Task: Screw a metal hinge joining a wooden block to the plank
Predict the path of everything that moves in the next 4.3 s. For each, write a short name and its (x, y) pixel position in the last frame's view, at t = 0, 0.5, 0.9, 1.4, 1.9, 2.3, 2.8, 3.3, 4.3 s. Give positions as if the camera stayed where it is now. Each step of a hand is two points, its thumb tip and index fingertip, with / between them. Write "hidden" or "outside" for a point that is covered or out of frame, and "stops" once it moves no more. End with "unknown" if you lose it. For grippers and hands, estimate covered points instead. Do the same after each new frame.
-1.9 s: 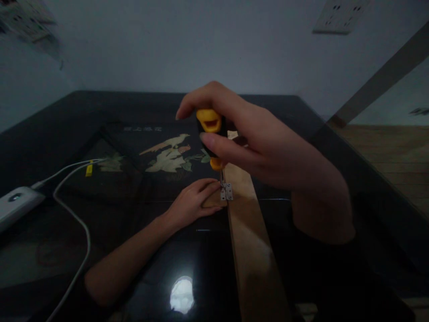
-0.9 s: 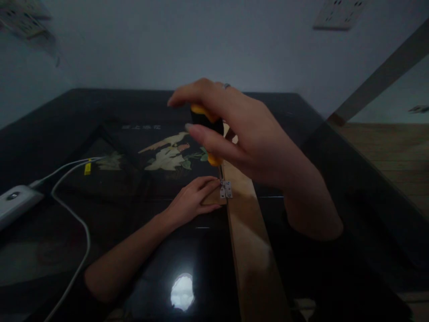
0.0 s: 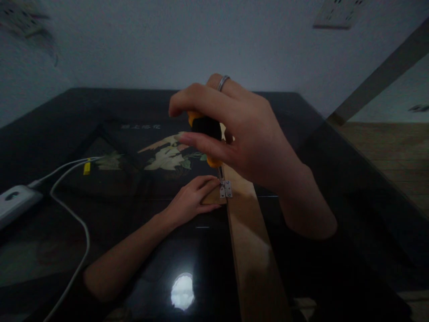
yellow and black screwdriver: (209, 135) (201, 141) (201, 142) (202, 141) (198, 146) (203, 143) (196, 147) (187, 155) (186, 151)
right hand: (183, 132)/(168, 109) (169, 141)/(152, 113) (172, 145)/(148, 109) (174, 143)/(158, 115) (171, 151)/(145, 117) (176, 147)/(154, 127) (169, 154)/(148, 129) (157, 160)/(134, 127) (160, 155)/(140, 124)

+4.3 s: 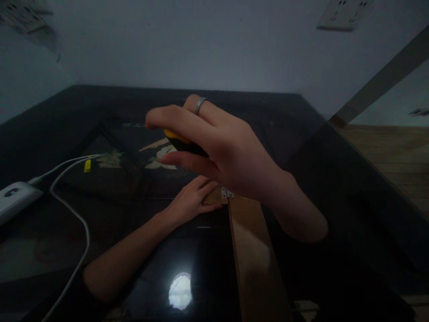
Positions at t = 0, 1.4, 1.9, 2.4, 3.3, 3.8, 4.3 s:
yellow and black screwdriver: (191, 149) (200, 147) (201, 143) (196, 146) (187, 159) (187, 162) (198, 152)
right hand: (165, 153)/(145, 121) (184, 155)/(159, 122) (176, 149)/(161, 111) (171, 151)/(157, 123) (163, 170)/(143, 148) (163, 172)/(145, 153) (176, 162)/(159, 143)

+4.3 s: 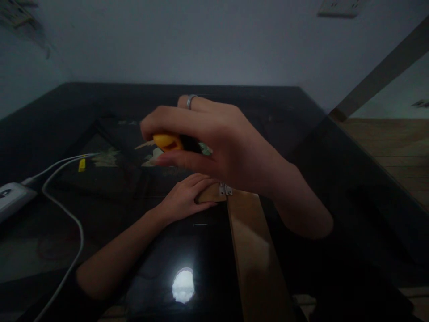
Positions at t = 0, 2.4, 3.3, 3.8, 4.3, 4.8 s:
yellow and black screwdriver: (187, 147) (203, 125) (217, 106) (231, 101) (236, 103) (233, 99)
left hand: (213, 203)/(217, 181) (215, 203)/(220, 180) (204, 217)/(200, 216) (189, 222)/(190, 226) (216, 200)/(214, 197) (214, 188)/(215, 186)
right hand: (161, 157)/(144, 137) (179, 134)/(158, 86) (192, 101)/(202, 49) (211, 87)/(218, 38) (214, 85)/(225, 33) (211, 89)/(224, 39)

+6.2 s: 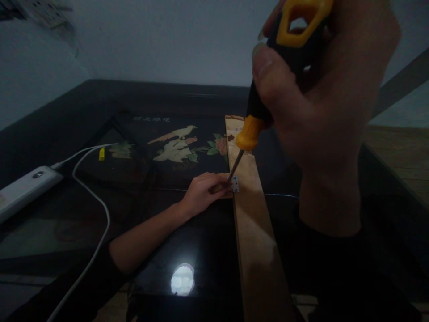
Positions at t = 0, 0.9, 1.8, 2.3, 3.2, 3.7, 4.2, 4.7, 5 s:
yellow and black screwdriver: (264, 97) (234, 111) (231, 114) (225, 120) (231, 117) (232, 115) (229, 120) (242, 121) (233, 126)
left hand: (229, 189)/(230, 185) (233, 188)/(234, 183) (234, 187)/(234, 182) (233, 185)/(233, 183) (227, 202)/(231, 176) (225, 199)/(231, 177) stops

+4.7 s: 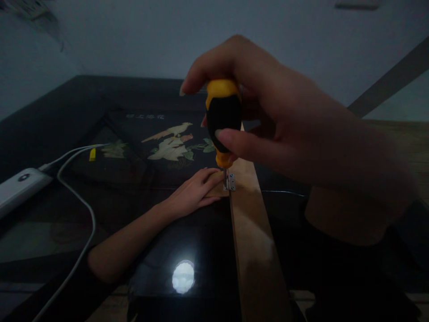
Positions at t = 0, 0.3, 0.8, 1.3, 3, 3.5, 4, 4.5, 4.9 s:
yellow and black screwdriver: (224, 128) (218, 131) (219, 131) (221, 131) (190, 143) (187, 145) (196, 140) (204, 137) (187, 147)
right hand: (235, 125)/(188, 91) (192, 149)/(186, 100) (202, 125)/(168, 99) (199, 127)/(183, 102) (161, 148)/(147, 132) (154, 145)/(140, 131) (164, 137)/(156, 116) (173, 122)/(168, 110) (153, 151)/(139, 129)

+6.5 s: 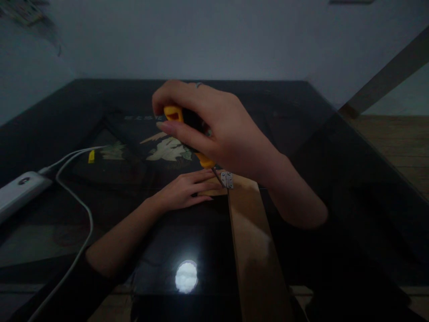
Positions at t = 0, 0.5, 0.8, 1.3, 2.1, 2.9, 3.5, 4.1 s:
yellow and black screwdriver: (193, 139) (189, 140) (189, 140) (196, 129) (270, 97) (317, 175) (318, 178) (320, 179)
left hand: (210, 198)/(220, 186) (210, 198)/(219, 188) (210, 198)/(220, 187) (209, 198)/(220, 187) (211, 198)/(221, 179) (210, 190)/(223, 181) (213, 194)/(226, 188) (215, 195)/(229, 190)
right hand: (159, 126)/(155, 114) (177, 145)/(148, 115) (175, 145)/(147, 117) (179, 130)/(153, 85) (284, 57)/(312, 33) (317, 190)/(314, 172) (316, 194)/(311, 176) (320, 194)/(318, 177)

